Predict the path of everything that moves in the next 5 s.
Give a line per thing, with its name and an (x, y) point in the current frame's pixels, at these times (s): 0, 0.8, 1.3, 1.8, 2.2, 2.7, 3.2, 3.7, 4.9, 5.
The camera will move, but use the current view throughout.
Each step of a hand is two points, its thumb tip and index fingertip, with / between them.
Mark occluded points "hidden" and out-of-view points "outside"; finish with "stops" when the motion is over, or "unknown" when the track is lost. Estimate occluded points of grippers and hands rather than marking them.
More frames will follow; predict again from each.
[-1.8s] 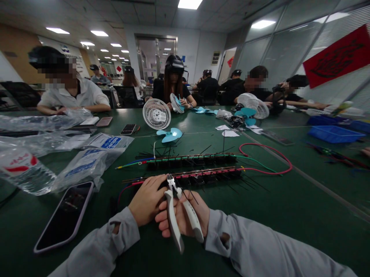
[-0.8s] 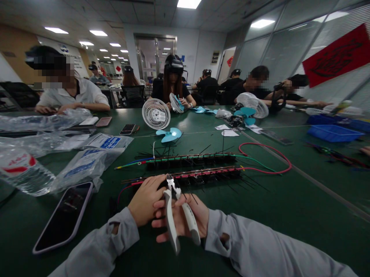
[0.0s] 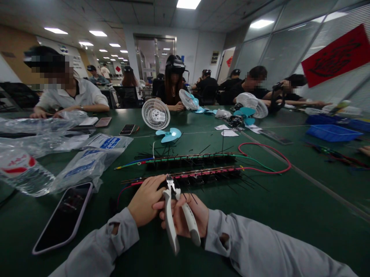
right hand: (179, 201)/(161, 204) (178, 201)/(165, 205) (179, 199)/(166, 206) (180, 199)/(163, 205) (181, 198)/(163, 209) (181, 198)/(163, 208) (180, 198)/(161, 206) (180, 197)/(165, 210) (180, 198)/(167, 206) (180, 198)/(167, 206)

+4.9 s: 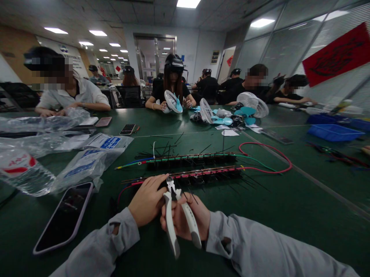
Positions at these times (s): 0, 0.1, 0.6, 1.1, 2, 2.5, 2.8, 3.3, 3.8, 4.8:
right hand: (181, 199)/(168, 206) (180, 199)/(167, 207) (178, 195)/(164, 211) (178, 196)/(165, 214) (179, 205)/(157, 216) (179, 206)/(158, 214) (179, 206)/(159, 213) (178, 204)/(164, 209) (179, 208)/(155, 218) (178, 205)/(160, 216)

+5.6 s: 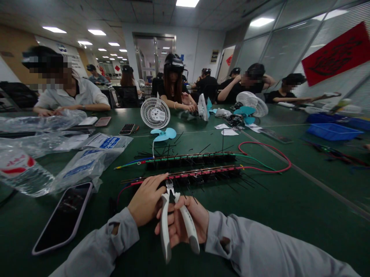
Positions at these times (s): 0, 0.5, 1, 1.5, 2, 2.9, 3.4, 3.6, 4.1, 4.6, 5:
right hand: (177, 205)/(159, 218) (176, 205)/(160, 216) (177, 204)/(163, 216) (178, 199)/(165, 215) (178, 199)/(162, 215) (179, 207)/(160, 217) (180, 205)/(163, 213) (179, 203)/(165, 215) (178, 199)/(170, 212) (176, 201)/(168, 217) (177, 204)/(167, 215)

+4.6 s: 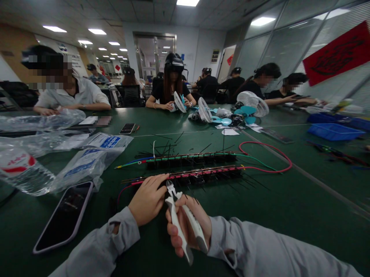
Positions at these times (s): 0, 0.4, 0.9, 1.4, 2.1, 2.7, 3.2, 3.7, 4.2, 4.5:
white-handled cutting pliers: (176, 203) (177, 202) (177, 202) (177, 202) (176, 201) (177, 202) (176, 202) (174, 212) stops
left hand: (162, 194)/(168, 192) (162, 194)/(169, 192) (163, 194)/(171, 192) (163, 194)/(170, 191) (162, 194)/(169, 191) (164, 195)/(171, 191) (162, 194)/(168, 192) (164, 194)/(174, 185) (163, 194)/(173, 180) (163, 193)/(171, 180)
right hand: (177, 201)/(170, 216) (179, 204)/(168, 215) (179, 205)/(166, 215) (179, 205)/(165, 214) (179, 205)/(164, 213) (180, 205)/(166, 214) (180, 205)/(167, 215) (183, 216)/(165, 234) stops

